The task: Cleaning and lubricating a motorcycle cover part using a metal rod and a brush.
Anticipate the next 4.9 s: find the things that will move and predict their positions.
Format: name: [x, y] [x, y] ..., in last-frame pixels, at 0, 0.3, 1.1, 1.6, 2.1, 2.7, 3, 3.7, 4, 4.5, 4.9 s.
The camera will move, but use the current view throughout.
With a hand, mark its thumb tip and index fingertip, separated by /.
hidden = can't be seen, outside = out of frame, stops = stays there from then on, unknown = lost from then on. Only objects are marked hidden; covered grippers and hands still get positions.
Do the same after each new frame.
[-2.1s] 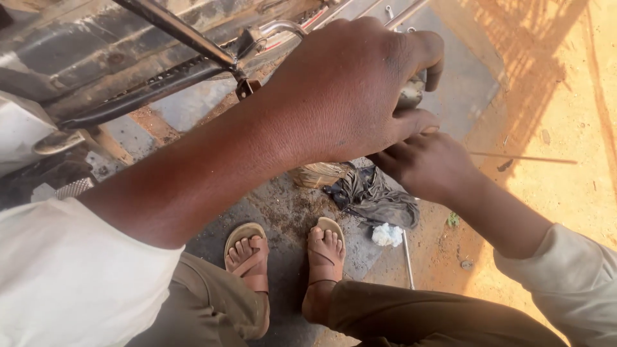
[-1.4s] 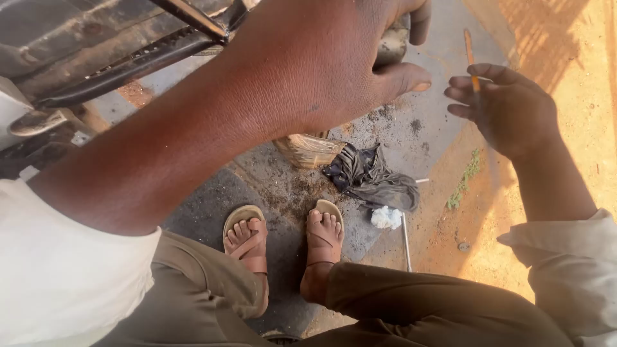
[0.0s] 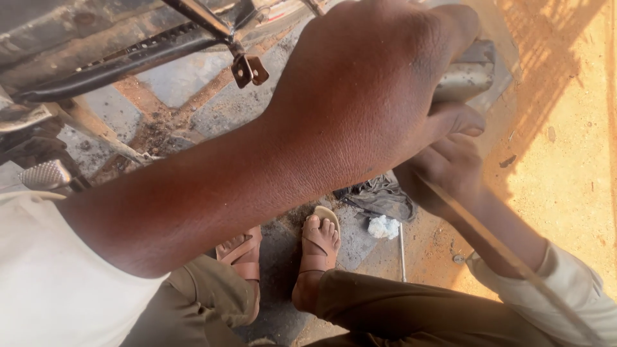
dirty curved motorcycle chain cover: [458, 82] [465, 88] [457, 86] [489, 89] [485, 80] [486, 104] [474, 87] [461, 83] [471, 75] [480, 89] [485, 102]
thin hacksaw blade with orange tip: [494, 241] [507, 249] [528, 226] [502, 205] [477, 215] [474, 219] [463, 236] [489, 232] [454, 254] [456, 251] [482, 244]
left hand: [476, 117]/[452, 41] [484, 140]/[460, 71] [492, 122]/[501, 39] [498, 122]/[529, 34] [492, 120]/[527, 31] [504, 130]/[563, 41] [496, 122]/[557, 38] [480, 120]/[529, 44] [489, 113]/[530, 21] [497, 115]/[535, 25] [489, 134]/[529, 43]
right hand: [392, 149]/[388, 134] [401, 153]/[397, 139] [390, 156]/[393, 142] [383, 165]/[388, 150] [387, 157]/[388, 143] [392, 149]/[392, 135] [392, 164]/[395, 148] [392, 153]/[399, 147] [395, 171]/[393, 152] [394, 169]/[384, 150] [394, 146]/[386, 118]

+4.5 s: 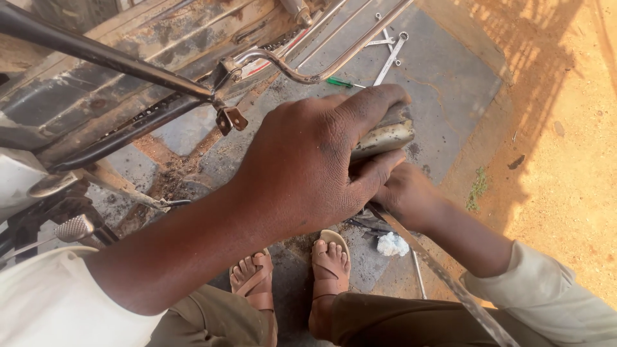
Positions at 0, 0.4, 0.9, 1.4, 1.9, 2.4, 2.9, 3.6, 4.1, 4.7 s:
dirty curved motorcycle chain cover: [381, 141] [387, 149] [383, 152] [384, 153] [387, 149] [378, 143] [375, 134] [363, 133] [377, 138] [349, 170]
thin hacksaw blade with orange tip: [434, 265] [454, 255] [430, 262] [429, 243] [448, 254] [490, 241] [498, 260] [493, 251] [517, 165] [505, 219]
left hand: [400, 157]/[402, 94] [399, 171]/[404, 105] [399, 172]/[405, 106] [405, 175]/[412, 108] [405, 173]/[409, 109] [392, 168]/[398, 103] [395, 158]/[406, 97] [394, 175]/[387, 116] [403, 165]/[384, 108] [379, 156]/[368, 103]
right hand: [368, 199]/[355, 184] [361, 180]/[352, 156] [354, 182]/[346, 164] [358, 185]/[354, 168] [370, 171]/[355, 161] [371, 180]/[368, 171] [372, 180]/[374, 171] [365, 182]/[370, 173] [373, 154]/[377, 146] [370, 164]/[377, 152]

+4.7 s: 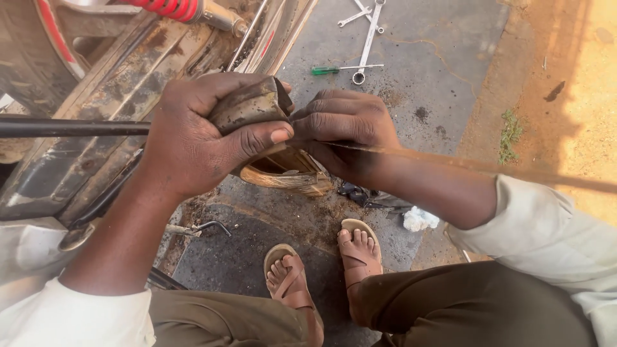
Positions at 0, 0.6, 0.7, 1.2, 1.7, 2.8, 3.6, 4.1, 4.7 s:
dirty curved motorcycle chain cover: [265, 154] [231, 159] [228, 159] [219, 162] [217, 162] [236, 173] [234, 180] [241, 178] [242, 179]
thin hacksaw blade with orange tip: [448, 162] [416, 173] [406, 197] [353, 192] [425, 102] [440, 159] [325, 207] [320, 214] [321, 211]
left hand: [283, 133]/[271, 84] [272, 104]/[251, 69] [270, 99]/[248, 72] [252, 87]/[236, 65] [266, 118]/[254, 74] [251, 77]/[237, 58] [218, 72]/[215, 98] [230, 69]/[225, 97] [232, 66]/[223, 92]
right hand: [294, 142]/[290, 130] [291, 158]/[289, 147] [287, 166]/[283, 156] [281, 173]/[278, 167] [292, 110]/[302, 109] [281, 120]/[281, 115] [293, 174]/[260, 161] [284, 172]/[258, 158] [281, 159]/[254, 150]

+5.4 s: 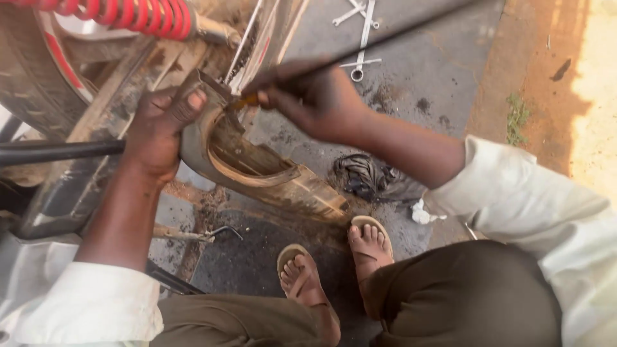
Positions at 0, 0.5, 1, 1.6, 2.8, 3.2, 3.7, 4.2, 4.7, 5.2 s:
dirty curved motorcycle chain cover: [246, 181] [256, 186] [255, 179] [255, 176] [239, 182] [234, 190] [232, 191] [236, 174] [241, 155] [242, 156]
thin hacksaw blade with orange tip: [352, 50] [352, 83] [373, 97] [382, 92] [362, 95] [356, 102] [361, 97] [362, 77] [356, 127] [350, 161]
left hand: [204, 104]/[212, 108] [199, 97]/[215, 96] [201, 103]/[222, 100] [202, 98]/[224, 99] [197, 103]/[219, 98] [191, 104]/[216, 99] [202, 104]/[223, 101] [229, 131]/[227, 86] [196, 99]/[186, 88] [195, 97]/[178, 89]
right hand: [259, 109]/[249, 105] [262, 108]/[252, 102] [253, 117]/[248, 114] [260, 113]/[255, 109] [256, 134]/[249, 129] [253, 154]/[243, 147] [260, 151]/[252, 146] [285, 142]/[276, 135] [265, 169]/[258, 160] [262, 170]/[256, 166]

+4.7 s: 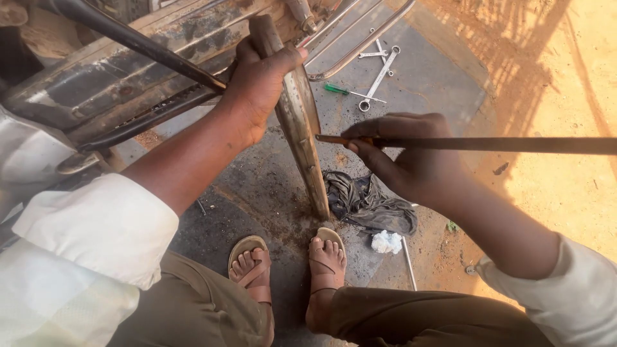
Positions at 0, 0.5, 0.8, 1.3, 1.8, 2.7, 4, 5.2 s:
dirty curved motorcycle chain cover: [300, 125] [291, 127] [288, 124] [293, 125] [291, 119] [290, 119] [278, 132] [288, 134]
thin hacksaw blade with orange tip: [463, 144] [422, 169] [438, 170] [395, 179] [417, 187] [345, 225] [340, 222] [415, 184]
left hand: [301, 56]/[276, 41] [287, 53]/[262, 37] [288, 54]/[260, 46] [287, 49]/[252, 39] [288, 52]/[254, 40] [280, 48]/[254, 42] [270, 42]/[243, 52] [284, 56]/[266, 62]
right hand: [352, 146]/[348, 135] [330, 146]/[325, 140] [326, 140]/[321, 133] [326, 143]/[316, 133] [333, 143]/[319, 136] [326, 167]/[313, 150] [315, 169]/[292, 143] [329, 180]/[330, 176]

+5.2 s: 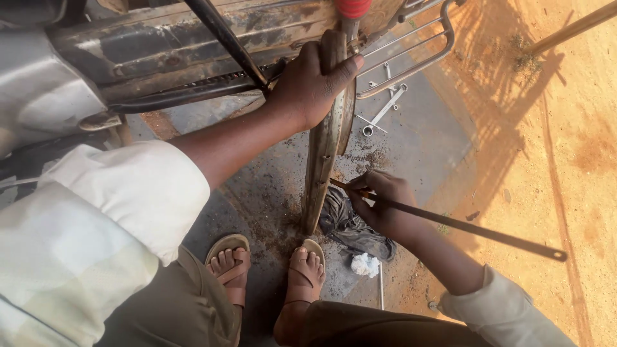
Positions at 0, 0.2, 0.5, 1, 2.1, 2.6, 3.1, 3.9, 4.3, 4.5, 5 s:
dirty curved motorcycle chain cover: [328, 137] [313, 141] [330, 151] [337, 148] [333, 153] [323, 157] [327, 161] [326, 157] [314, 142] [327, 131] [323, 119]
thin hacksaw blade with orange tip: [434, 217] [454, 202] [485, 187] [483, 171] [457, 174] [484, 128] [439, 164] [428, 149] [446, 158] [448, 175] [433, 150]
left hand: [357, 67]/[329, 66] [353, 61]/[318, 54] [379, 74]/[337, 54] [391, 90]/[341, 62] [382, 91]/[329, 44] [381, 80]/[316, 43] [377, 91]/[318, 51] [369, 86]/[326, 62] [359, 72]/[325, 65] [357, 84]/[342, 57] [329, 87]/[319, 61]
right hand: [353, 191]/[355, 188] [366, 181]/[368, 164] [380, 165]/[379, 158] [387, 169]/[382, 159] [366, 169]/[362, 163] [474, 150]/[458, 153] [358, 182]/[356, 176] [368, 172]/[369, 166] [387, 178]/[388, 169] [378, 196]/[382, 187] [350, 165]/[350, 160]

